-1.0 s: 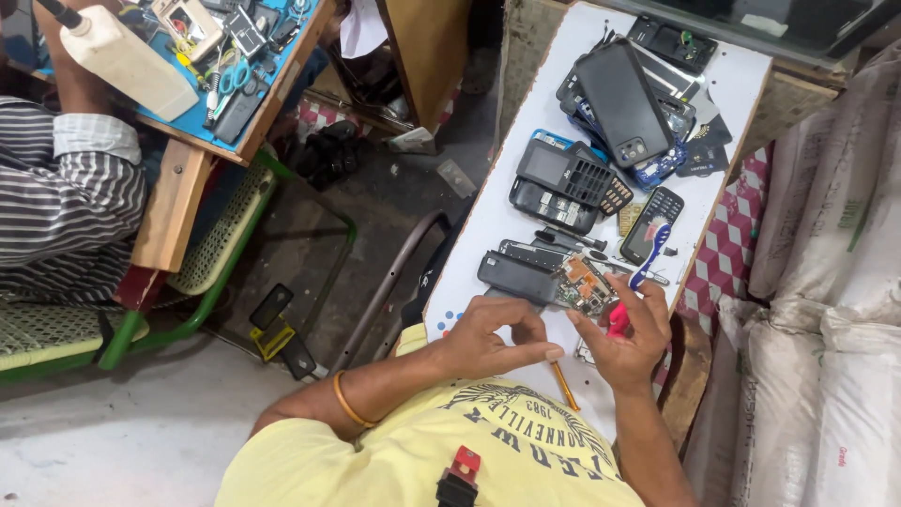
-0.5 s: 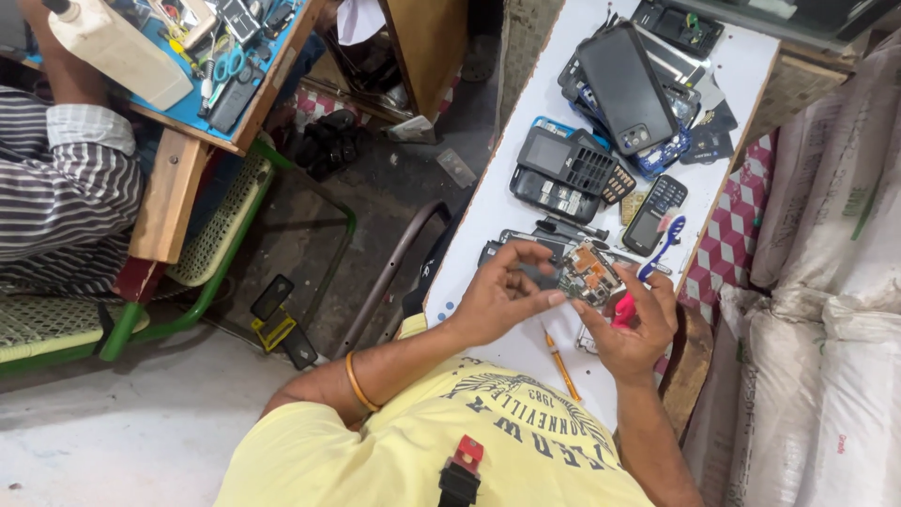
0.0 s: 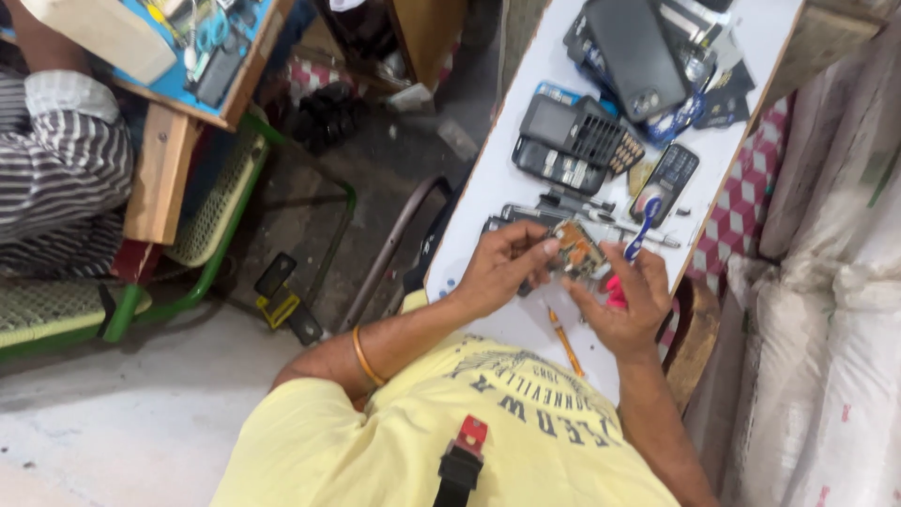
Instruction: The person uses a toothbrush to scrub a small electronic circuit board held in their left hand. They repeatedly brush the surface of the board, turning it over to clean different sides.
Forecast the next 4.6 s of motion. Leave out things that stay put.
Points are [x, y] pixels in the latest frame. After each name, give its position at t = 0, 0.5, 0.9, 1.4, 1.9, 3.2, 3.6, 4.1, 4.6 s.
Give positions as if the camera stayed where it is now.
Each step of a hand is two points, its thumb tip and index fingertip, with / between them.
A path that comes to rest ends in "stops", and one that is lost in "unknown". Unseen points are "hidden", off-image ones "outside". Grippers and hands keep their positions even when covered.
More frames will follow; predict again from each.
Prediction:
blue and pink toothbrush: [631, 253] [650, 243] [641, 247] [623, 251] [630, 235] [651, 237] [641, 241] [646, 236] [644, 232]
small circuit board with copper patches: [577, 253] [594, 235] [586, 239] [563, 230] [572, 248] [596, 253] stops
left hand: [553, 246]/[560, 243] [566, 243]/[574, 212] [560, 230]/[567, 223] [553, 213]/[549, 202] [583, 268]/[600, 226] [575, 263]/[572, 251] [571, 255]/[571, 248] [570, 249]/[568, 246] [577, 255]/[578, 245]
right hand: [566, 283]/[607, 245] [573, 266]/[624, 232] [568, 271]/[616, 235] [580, 265]/[596, 244] [595, 262]/[603, 251] [622, 259]/[624, 255] [613, 261]/[619, 258] [621, 256]/[625, 252] [621, 254]/[622, 253]

